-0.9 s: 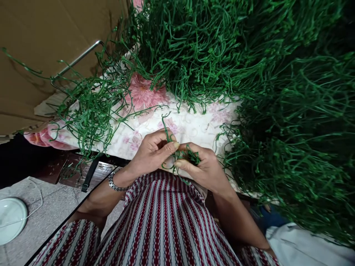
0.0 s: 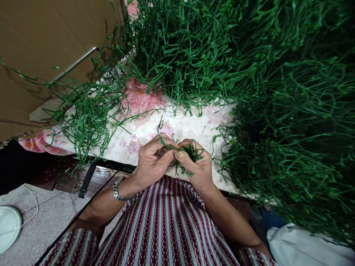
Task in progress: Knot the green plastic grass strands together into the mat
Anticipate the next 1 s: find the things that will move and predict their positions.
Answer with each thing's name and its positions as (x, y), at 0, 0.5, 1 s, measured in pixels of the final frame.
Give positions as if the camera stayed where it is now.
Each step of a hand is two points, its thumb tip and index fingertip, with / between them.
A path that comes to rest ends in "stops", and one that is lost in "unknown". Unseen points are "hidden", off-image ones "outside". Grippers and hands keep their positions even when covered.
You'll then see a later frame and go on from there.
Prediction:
small bunch of green plastic grass strands: (184, 151) (181, 155) (178, 159)
left hand: (177, 152)/(177, 150) (173, 148)/(171, 148) (165, 138)/(164, 145)
right hand: (176, 152)/(177, 151) (173, 158)/(176, 161) (172, 161)/(171, 166)

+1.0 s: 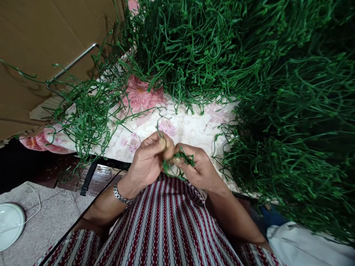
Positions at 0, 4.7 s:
left hand: (167, 136)/(166, 144) (149, 90)/(158, 94)
right hand: (174, 160)/(173, 165) (227, 57)/(219, 58)

